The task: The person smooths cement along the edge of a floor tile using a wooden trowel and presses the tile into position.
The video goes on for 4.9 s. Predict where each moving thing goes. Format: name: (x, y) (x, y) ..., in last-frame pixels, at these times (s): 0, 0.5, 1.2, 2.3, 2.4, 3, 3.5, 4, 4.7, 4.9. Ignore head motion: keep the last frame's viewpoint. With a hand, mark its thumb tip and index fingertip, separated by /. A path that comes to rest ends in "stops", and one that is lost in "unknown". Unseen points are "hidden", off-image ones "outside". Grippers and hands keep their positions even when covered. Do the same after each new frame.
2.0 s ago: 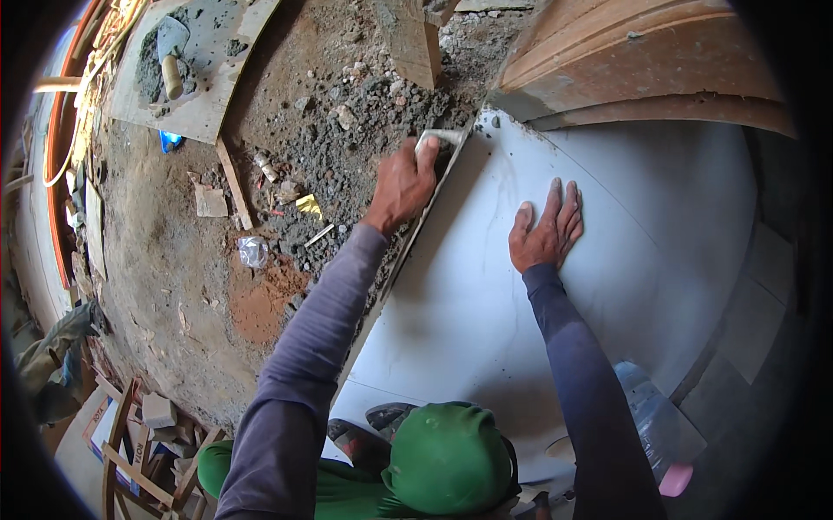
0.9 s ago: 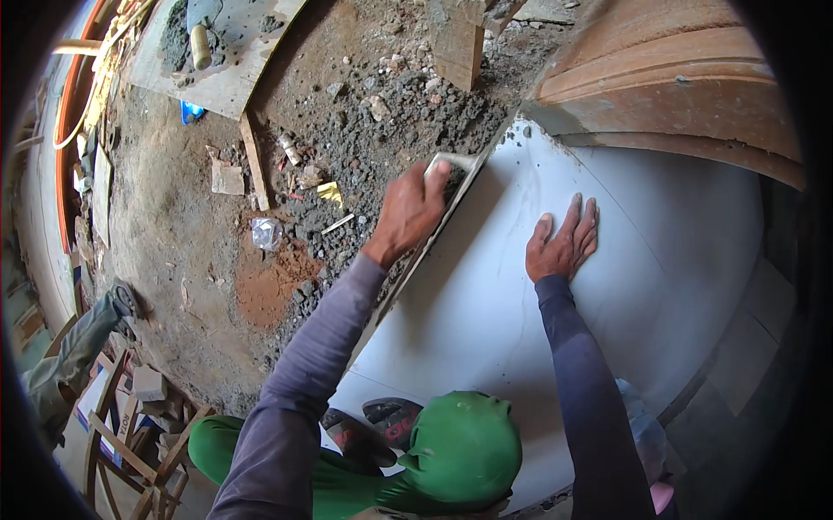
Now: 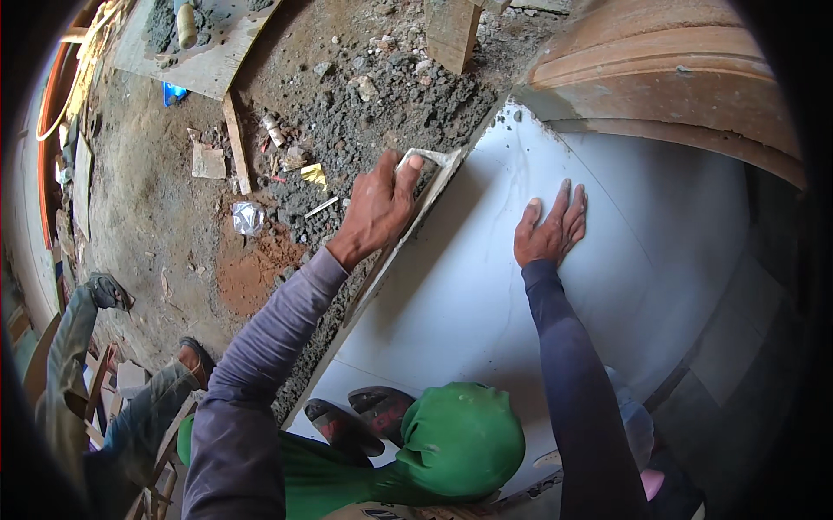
flat rectangular trowel with handle: (416, 214) (473, 183) (475, 174) (452, 167) (432, 200) (393, 269) (376, 291) (375, 290) (336, 361) (335, 366)
left hand: (420, 157)/(397, 180) (528, 178)/(506, 153) (527, 171)/(509, 142) (473, 92)/(448, 119) (449, 130)/(425, 154) (401, 205)/(390, 222) (381, 237)/(371, 247) (380, 237)/(369, 248) (334, 322)/(327, 322) (331, 325)/(328, 329)

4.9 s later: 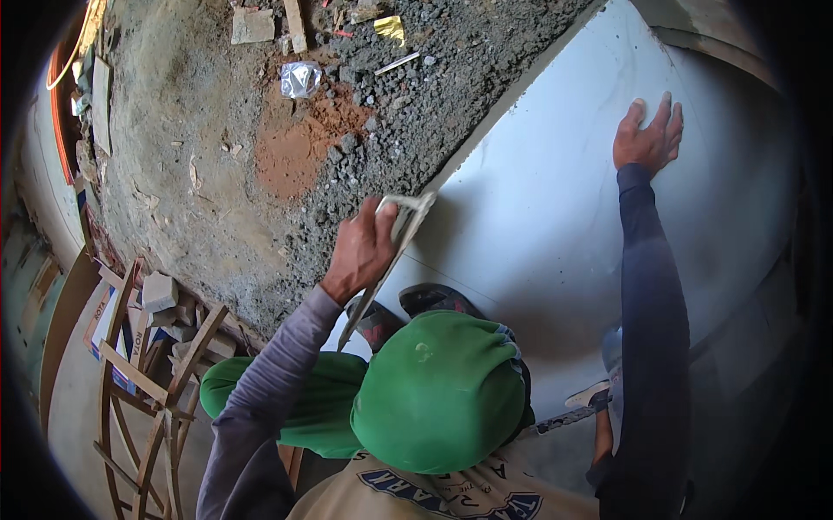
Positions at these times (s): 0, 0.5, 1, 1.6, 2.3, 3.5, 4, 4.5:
flat rectangular trowel with handle: (391, 257) (372, 272) (364, 293) (389, 259) (454, 157) (222, 176) (260, 393) (297, 385)
left hand: (391, 205)/(385, 212) (372, 224)/(366, 227) (367, 246)/(356, 253) (391, 202)/(384, 210) (476, 80)/(453, 100) (160, 152)/(178, 158) (248, 400)/(251, 395) (288, 394)/(292, 389)
right hand: (637, 101)/(668, 94) (641, 101)/(671, 95) (642, 101)/(672, 95) (638, 99)/(669, 93) (633, 95)/(664, 88) (642, 96)/(667, 90) (651, 77)/(673, 76) (544, 113)/(554, 79)

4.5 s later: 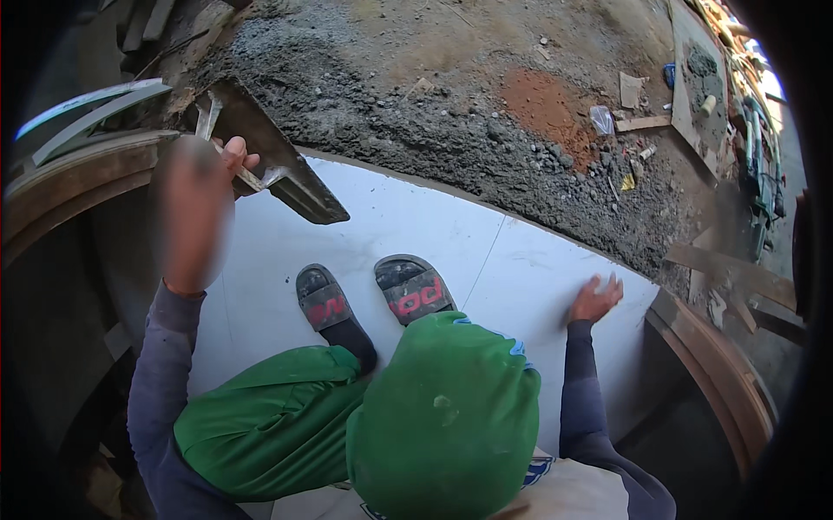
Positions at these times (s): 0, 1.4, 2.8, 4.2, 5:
flat rectangular trowel with handle: (260, 153) (475, 204) (452, 200) (441, 191) (451, 197)
left hand: (239, 142)/(233, 145) (287, 251)/(294, 260) (253, 262)/(262, 267) (253, 268)/(261, 271) (258, 279)/(265, 281)
right hand: (598, 278)/(615, 275) (468, 176)/(492, 202) (442, 174)/(464, 198) (427, 161)/(456, 186) (445, 171)/(473, 198)

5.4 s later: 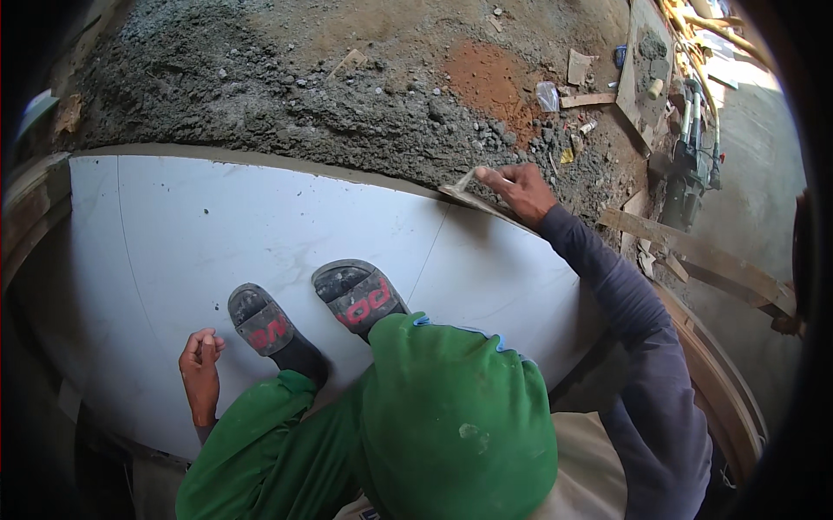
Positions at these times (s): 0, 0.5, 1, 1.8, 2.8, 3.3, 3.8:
flat rectangular trowel with handle: (484, 205) (531, 221) (478, 208) (450, 203) (489, 215) (419, 190) (324, 172)
left hand: (207, 337)/(214, 333) (210, 347)/(217, 344) (202, 341)/(210, 336) (198, 337)/(205, 332) (200, 342)/(208, 340) (190, 331)/(197, 328) (183, 310)/(189, 306)
right hand: (481, 176)/(503, 201) (529, 197)/(545, 220) (474, 183)/(492, 203) (443, 176)/(462, 201) (468, 182)/(485, 206) (408, 161)/(431, 182) (312, 138)/(348, 159)

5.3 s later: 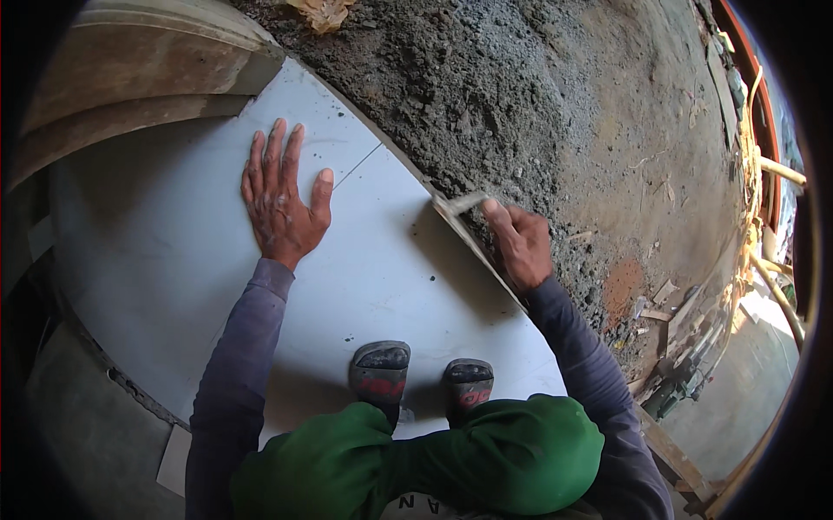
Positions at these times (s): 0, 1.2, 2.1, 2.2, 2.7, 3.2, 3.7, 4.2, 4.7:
flat rectangular trowel with handle: (476, 247) (441, 223) (393, 154) (417, 183) (426, 193) (384, 157) (348, 103) (308, 63) (294, 55)
right hand: (495, 205)/(501, 241) (453, 172)/(456, 211) (406, 115)/(417, 158) (427, 140)/(435, 177) (423, 135)/(430, 174) (388, 99)/(398, 141) (356, 58)/(372, 102) (314, 25)/(338, 72) (296, 15)/(319, 47)

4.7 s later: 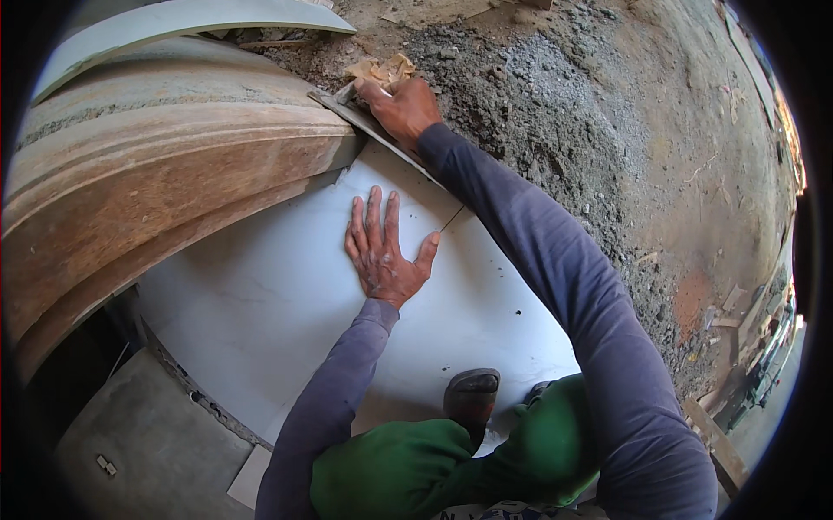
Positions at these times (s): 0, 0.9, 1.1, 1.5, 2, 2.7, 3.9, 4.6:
flat rectangular trowel with handle: (367, 125) (415, 147) (424, 137) (482, 176) (603, 169) (676, 306) (673, 330) (668, 313)
right hand: (360, 89)/(387, 113) (422, 97)/(443, 136) (421, 83)/(438, 124) (482, 122)/(495, 151) (606, 117)/(600, 144) (702, 271)/(687, 286) (696, 308)/(672, 306) (682, 288)/(662, 289)

